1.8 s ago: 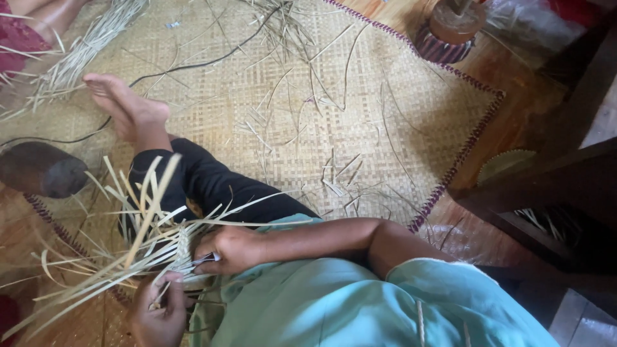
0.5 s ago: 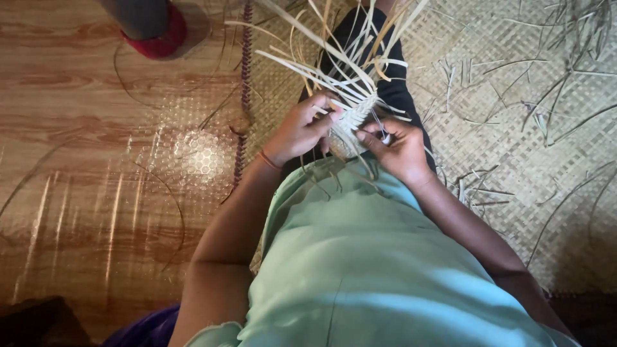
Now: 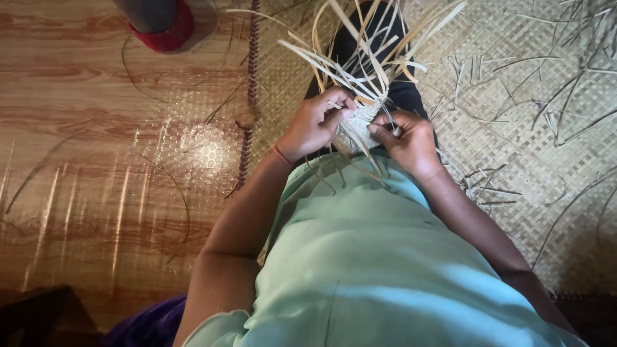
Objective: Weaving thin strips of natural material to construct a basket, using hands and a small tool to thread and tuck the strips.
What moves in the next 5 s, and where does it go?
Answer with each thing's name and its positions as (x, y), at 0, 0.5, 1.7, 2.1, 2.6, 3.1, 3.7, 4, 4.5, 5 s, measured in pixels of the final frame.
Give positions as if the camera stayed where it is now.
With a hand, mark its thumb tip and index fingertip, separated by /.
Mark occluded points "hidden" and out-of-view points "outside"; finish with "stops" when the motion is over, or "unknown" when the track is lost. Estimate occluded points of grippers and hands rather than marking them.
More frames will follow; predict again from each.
small thin metal weaving tool: (391, 120) (394, 116) (393, 116) (401, 116) (386, 122) (382, 128) (380, 126) (386, 124) (394, 110) (408, 113)
left hand: (347, 110)/(352, 104) (351, 108)/(349, 102) (349, 106)/(339, 87) (342, 112)/(334, 84) (344, 112)/(340, 84) (341, 110)/(341, 84) (344, 111)/(343, 84) (345, 110)/(344, 84) (349, 112)/(348, 89) (353, 125)/(348, 92)
right hand: (371, 130)/(376, 126) (373, 126)/(377, 122) (373, 125)/(377, 122) (382, 120)/(384, 116) (381, 123)/(383, 117) (378, 129)/(379, 130) (375, 131)/(374, 127) (376, 141)/(370, 135) (369, 123)/(370, 127) (393, 127)/(394, 134)

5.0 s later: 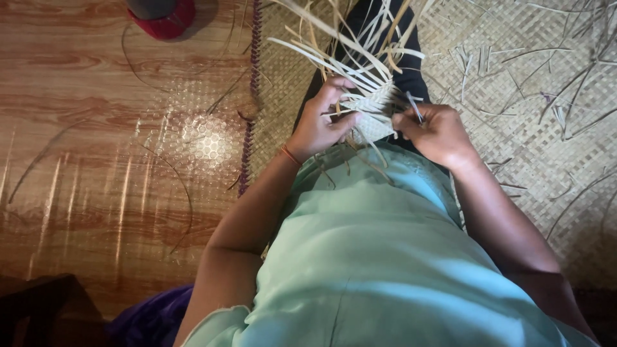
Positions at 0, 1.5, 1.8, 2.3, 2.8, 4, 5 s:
small partly woven basket with loose strips: (371, 112) (370, 113) (370, 113) (372, 113) (370, 114) (366, 111) (358, 113)
small thin metal weaving tool: (415, 108) (386, 87) (375, 113) (376, 112) hidden (385, 112) (380, 112)
left hand: (358, 120)/(353, 86) (357, 104)/(362, 99) (357, 100)/(364, 91) (357, 99)/(363, 88) (355, 99)/(359, 86) (297, 86)/(289, 67) (332, 87)/(328, 79)
right hand: (399, 123)/(399, 130) (399, 102)/(383, 95) (391, 122)/(384, 121) (396, 122)/(389, 126) (388, 124)/(378, 117) (374, 113)/(374, 109) (371, 115)/(372, 107)

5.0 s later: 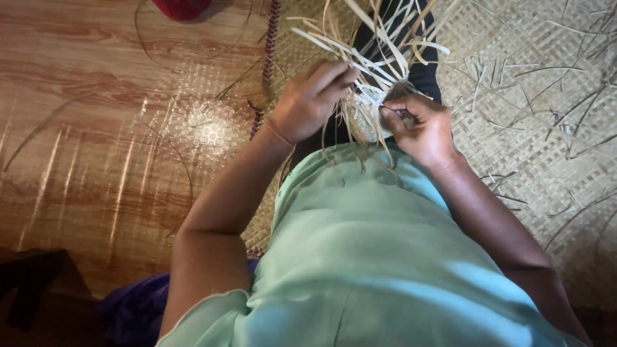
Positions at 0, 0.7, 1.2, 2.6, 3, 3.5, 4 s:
left hand: (353, 80)/(351, 72) (351, 76)/(353, 66) (347, 75)/(352, 64) (361, 95)/(361, 89) (358, 94)/(360, 89) (358, 93)/(358, 91) (363, 99)/(364, 96)
right hand: (387, 114)/(389, 106) (386, 116)/(389, 108) (386, 117)/(388, 110) (383, 123)/(380, 118) (384, 119)/(383, 119) (384, 119)/(384, 118) (383, 116)/(387, 114)

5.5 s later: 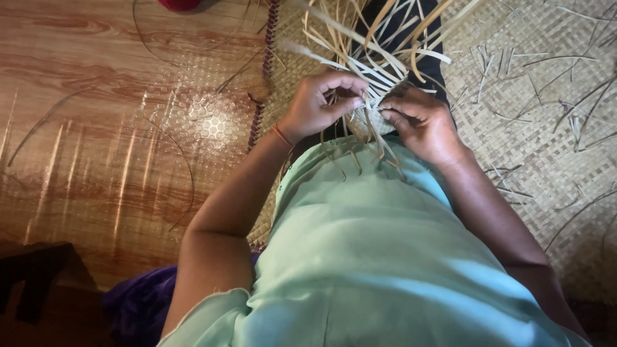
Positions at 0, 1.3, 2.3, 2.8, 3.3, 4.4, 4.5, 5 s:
small thin metal weaving tool: hidden hidden (383, 105) (398, 112) (410, 116) (407, 114) (408, 113) (407, 107)
right hand: (384, 115)/(384, 109) (404, 103)/(384, 109) (405, 114)/(391, 110) (420, 123)/(406, 118) (430, 129)/(417, 123) (397, 115)/(406, 103) (399, 115)/(404, 108) (409, 116)/(411, 111)

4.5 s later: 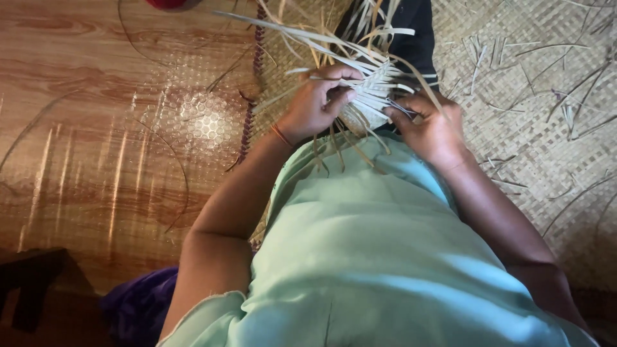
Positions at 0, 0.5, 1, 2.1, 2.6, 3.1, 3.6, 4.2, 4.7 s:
small thin metal weaving tool: (401, 108) (400, 102) (390, 113) (397, 98) (405, 96) (404, 98) (399, 103) (404, 102) (398, 106)
left hand: (351, 94)/(358, 79) (352, 95)/(364, 77) (352, 92)/(365, 70) (366, 95)/(359, 70) (373, 106)/(363, 76) (369, 111)/(364, 78) (372, 105)/(367, 77) (366, 108)/(364, 78) (364, 105)/(367, 85)
right hand: (392, 110)/(397, 104) (402, 111)/(404, 107) (388, 118)/(384, 109) (385, 112)/(388, 106) (387, 111)/(388, 106) (388, 114)/(388, 109) (386, 114)/(388, 109) (388, 122)/(388, 121) (384, 116)/(380, 104)

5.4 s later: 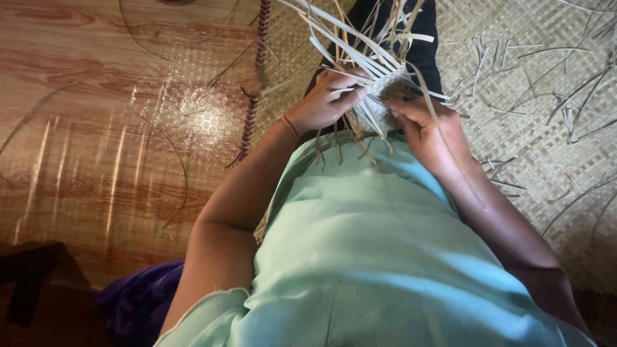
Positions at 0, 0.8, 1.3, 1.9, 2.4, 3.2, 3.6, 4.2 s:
left hand: (361, 90)/(370, 88) (363, 83)/(368, 92) (362, 87)/(368, 91) (339, 89)/(331, 59) (363, 98)/(361, 77) (370, 87)/(373, 81) (370, 67)/(375, 58) (363, 73)/(363, 61)
right hand: (398, 114)/(390, 110) (401, 108)/(383, 106) (391, 102)/(387, 108) (385, 103)/(388, 96) (389, 98)/(388, 97) (384, 97)/(386, 95) (388, 94)/(389, 90) (386, 100)/(386, 97)

